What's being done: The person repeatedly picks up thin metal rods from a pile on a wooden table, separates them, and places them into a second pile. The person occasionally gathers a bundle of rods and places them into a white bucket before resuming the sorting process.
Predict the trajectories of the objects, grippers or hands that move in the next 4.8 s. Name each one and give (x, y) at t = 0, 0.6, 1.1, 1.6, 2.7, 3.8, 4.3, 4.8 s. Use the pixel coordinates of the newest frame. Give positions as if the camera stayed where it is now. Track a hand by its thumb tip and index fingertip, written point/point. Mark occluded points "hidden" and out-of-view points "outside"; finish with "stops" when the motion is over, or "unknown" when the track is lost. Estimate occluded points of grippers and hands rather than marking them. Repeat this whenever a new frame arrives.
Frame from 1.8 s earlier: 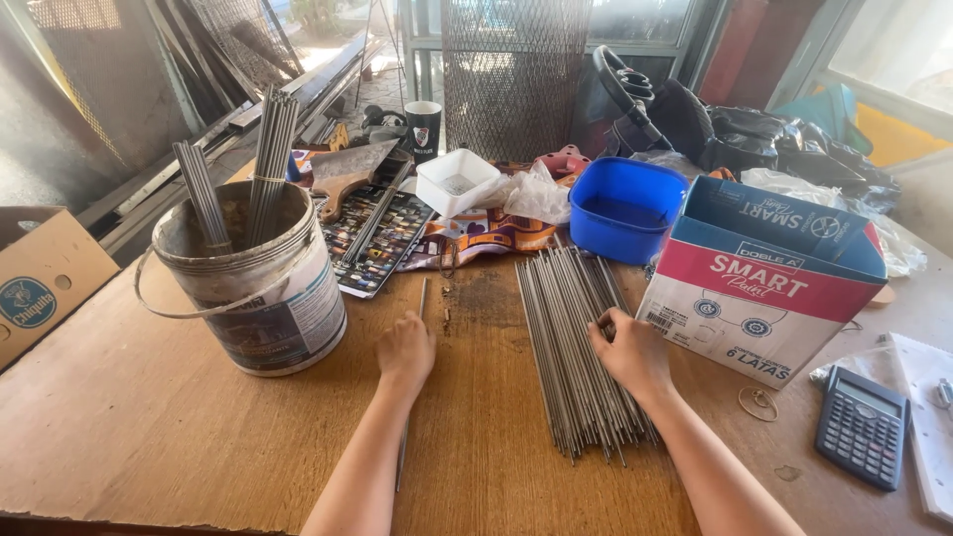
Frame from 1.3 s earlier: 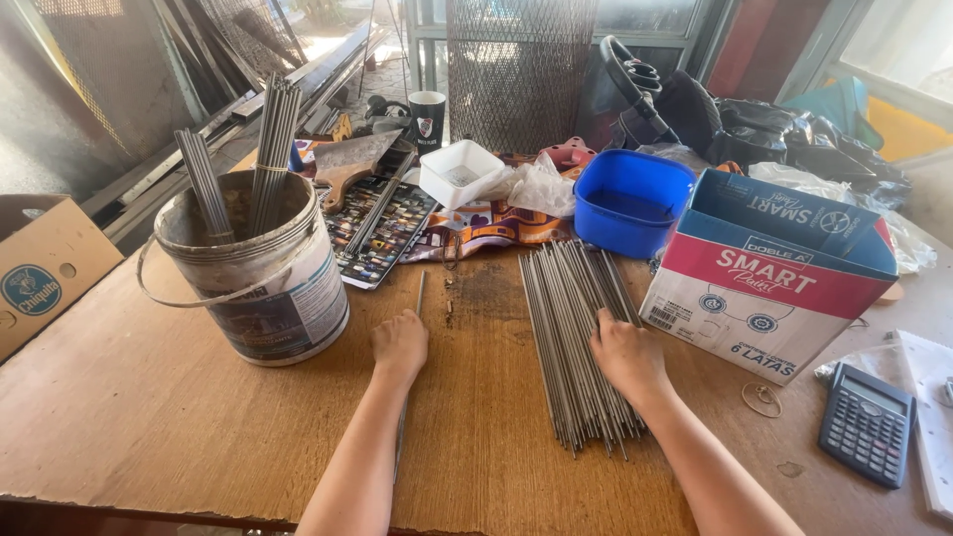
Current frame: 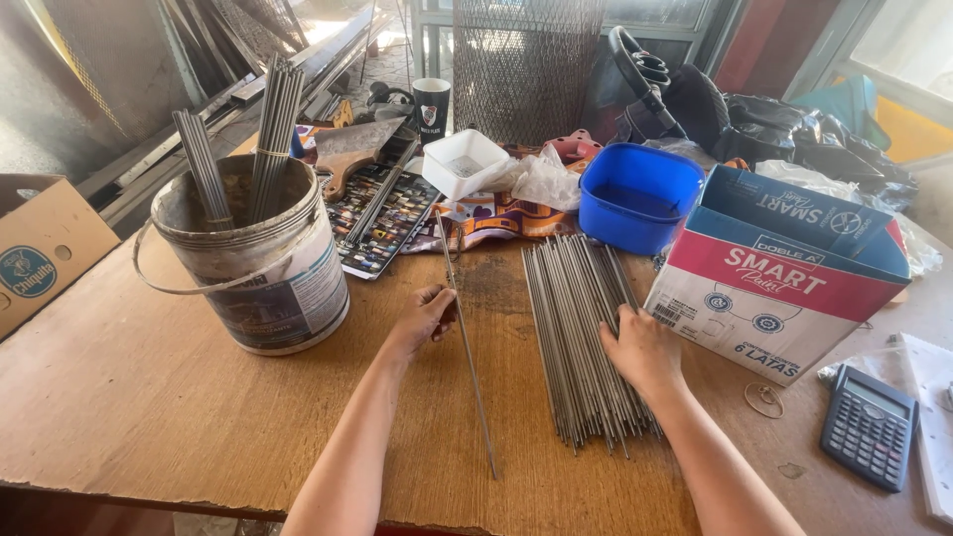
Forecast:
thin metal rod: (466, 342) (469, 349) (509, 342) (615, 314) hidden hidden hidden hidden
large bundle of metal rods: (271, 161) (271, 161) (271, 161) (271, 161) (271, 161) (271, 159) (279, 125) outside
brown sandpaper piece: hidden hidden (537, 366) hidden (607, 311) (602, 317) (600, 325) (613, 316)
left hand: (455, 293)/(455, 307) (458, 291)/(457, 307) (483, 299)/(486, 311) (493, 308)/(489, 318) (483, 299)/(481, 307) (305, 152)/(263, 136) (291, 87)/(266, 81) outside
right hand: (601, 331)/(617, 328) (596, 320)/(616, 314) (519, 369)/(511, 355) (606, 323)/(607, 309) (596, 316)/(605, 307) (588, 313)/(590, 307) (587, 320)/(589, 310) (595, 313)/(599, 298)

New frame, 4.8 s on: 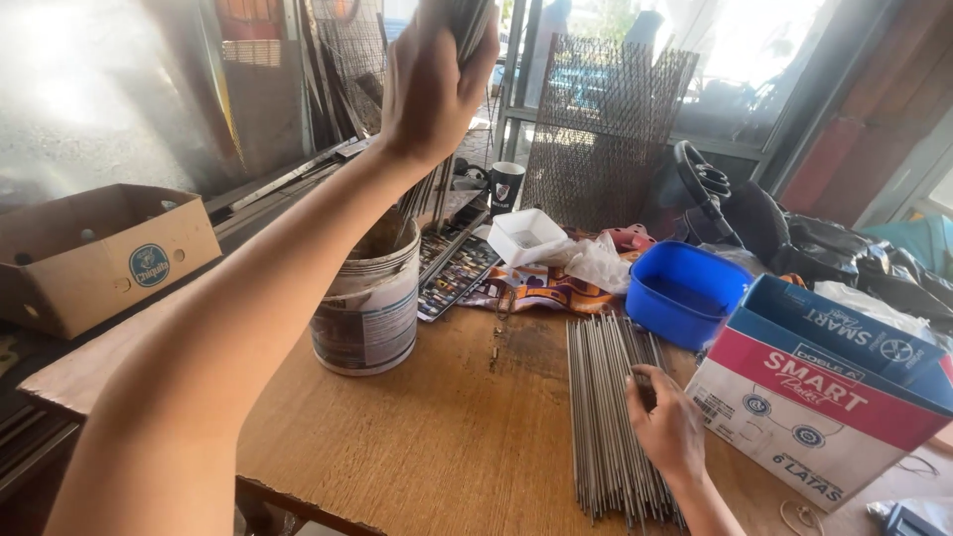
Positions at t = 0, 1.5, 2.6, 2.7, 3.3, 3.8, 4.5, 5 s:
large bundle of metal rods: (447, 97) (683, 231) (486, 265) (482, 267) (456, 294) (466, 300) (475, 304) (482, 314)
thin metal rod: hidden hidden (633, 282) (626, 279) (537, 367) (585, 350) stops
thin metal rod: hidden hidden (447, 502) (447, 502) (447, 502) (447, 502) (540, 369) (506, 379)
brown sandpaper piece: (645, 392) hidden (609, 349) (604, 349) (537, 401) hidden hidden hidden
left hand: (491, 22)/(484, 18) (602, 52)/(588, 76) (519, 190)/(510, 200) (511, 210)/(504, 210) (470, 216)/(462, 221) (479, 223)/(473, 223) (499, 309)/(493, 291) (499, 327)/(493, 314)
right hand: (628, 386)/(634, 373) (498, 277)/(513, 281) (613, 334)/(609, 333) (608, 336)/(605, 336) (532, 372)/(533, 382) (498, 461)/(497, 448) (546, 308)/(542, 332) (497, 344)/(518, 348)

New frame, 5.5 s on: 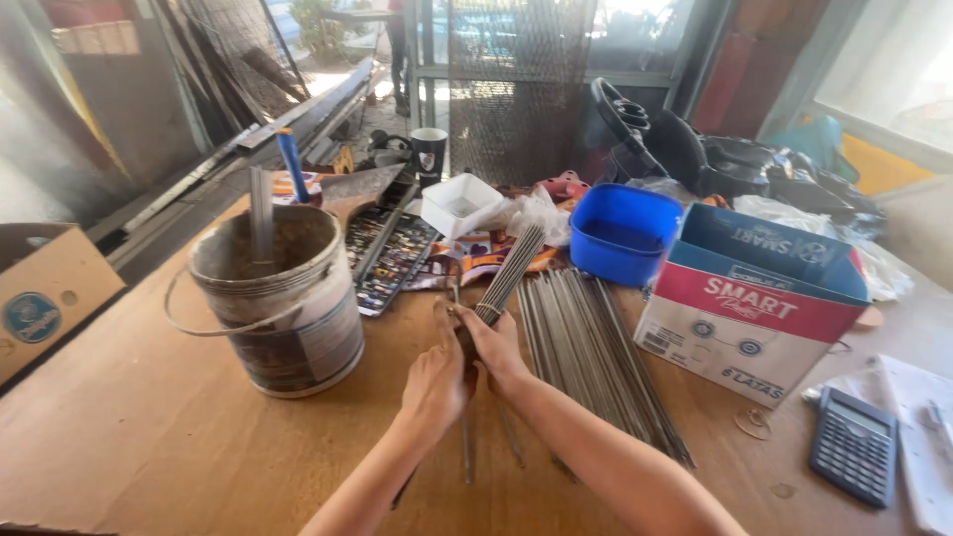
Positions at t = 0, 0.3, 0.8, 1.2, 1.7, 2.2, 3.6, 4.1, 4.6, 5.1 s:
large bundle of metal rods: (471, 342) (505, 385) (519, 392) (512, 421) (525, 430) (515, 480) (524, 506) (548, 527) (510, 490) (404, 373)
rubber band: (488, 308) (537, 319) (546, 329) (555, 338) (569, 375) (586, 416) (611, 434) (637, 454) (703, 361) (750, 423)
left hand: (470, 369)/(441, 315) (505, 413)/(477, 345) (525, 432)/(489, 365) (520, 462)/(519, 433) (522, 490)/(520, 455) outside/(477, 535) unknown
right hand: (457, 298)/(468, 310) (539, 263)/(540, 278) (528, 291)/(534, 303) (572, 290)/(568, 309) (559, 303)/(555, 314) (585, 420)/(569, 414) (616, 423)/(598, 422) (640, 455)/(637, 443) (716, 374)/(709, 359) (768, 424)/(761, 404)

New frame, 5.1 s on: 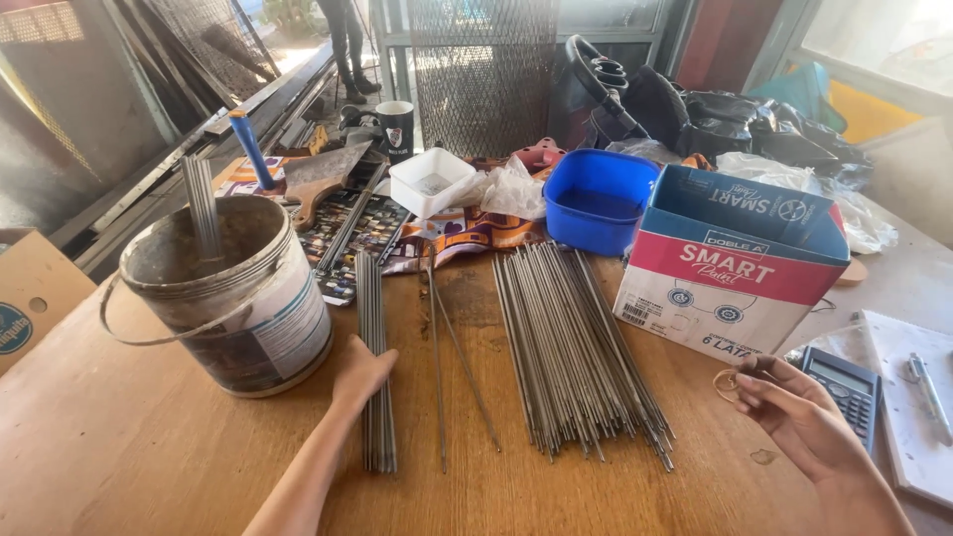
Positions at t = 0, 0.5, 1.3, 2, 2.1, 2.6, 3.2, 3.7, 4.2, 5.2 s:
large bundle of metal rods: (374, 360) (410, 360) stops
white bucket: (231, 298) (231, 298) (235, 303) (279, 366) (285, 361) (181, 309) (226, 286) (221, 292) stops
small bundle of metal rods: (204, 211) (204, 211) (204, 211) (310, 437) (335, 437) (251, 322) (227, 192) (228, 202) stops
rubber band: (728, 386) (742, 392) (755, 412) stops
brown sandpaper piece: hidden hidden hidden hidden hidden hidden hidden (617, 326) (590, 323) (522, 388)
left hand: (393, 352)/(369, 351) (409, 340)/(381, 347) (278, 280)/(211, 232) (314, 446)/(310, 474) (328, 442)/(310, 454) (274, 350)/(233, 362) (271, 277)/(228, 242) (380, 347)/(377, 351) (383, 347)/(373, 352) (507, 331)/(508, 336)
right hand: (746, 386)/(739, 366) (760, 395)/(757, 379) (782, 397)/(791, 389) (775, 388)/(802, 375) (774, 387)/(802, 373) (775, 389)/(800, 377) (791, 388)/(817, 379) (598, 321)/(603, 298) (571, 320)/(576, 303) (524, 356)/(506, 371)

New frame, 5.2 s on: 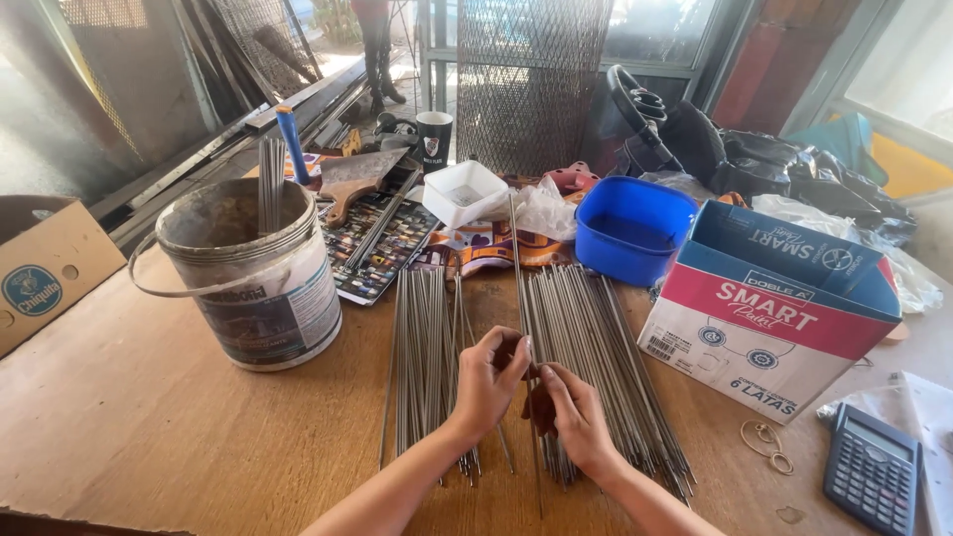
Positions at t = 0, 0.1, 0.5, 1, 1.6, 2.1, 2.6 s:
thin metal rod: (526, 350) (526, 356) (551, 349) hidden hidden hidden hidden
thin metal rod: hidden hidden hidden hidden (450, 315) (510, 356) (520, 352)
brown sandpaper piece: (539, 406) (532, 412) (573, 373) hidden hidden (551, 379) (547, 389)
left hand: (531, 346)/(530, 352) (532, 351)/(528, 360) (505, 339)/(499, 351) (459, 347)/(445, 355) (453, 332)/(447, 348) (498, 333)/(504, 339) (516, 350)/(517, 352)
right hand: (544, 374)/(524, 387) (533, 378)/(516, 389) (551, 369)/(551, 379) (596, 365)/(607, 373) (596, 354)/(613, 359) (525, 369)/(530, 369) (526, 383)/(537, 397)

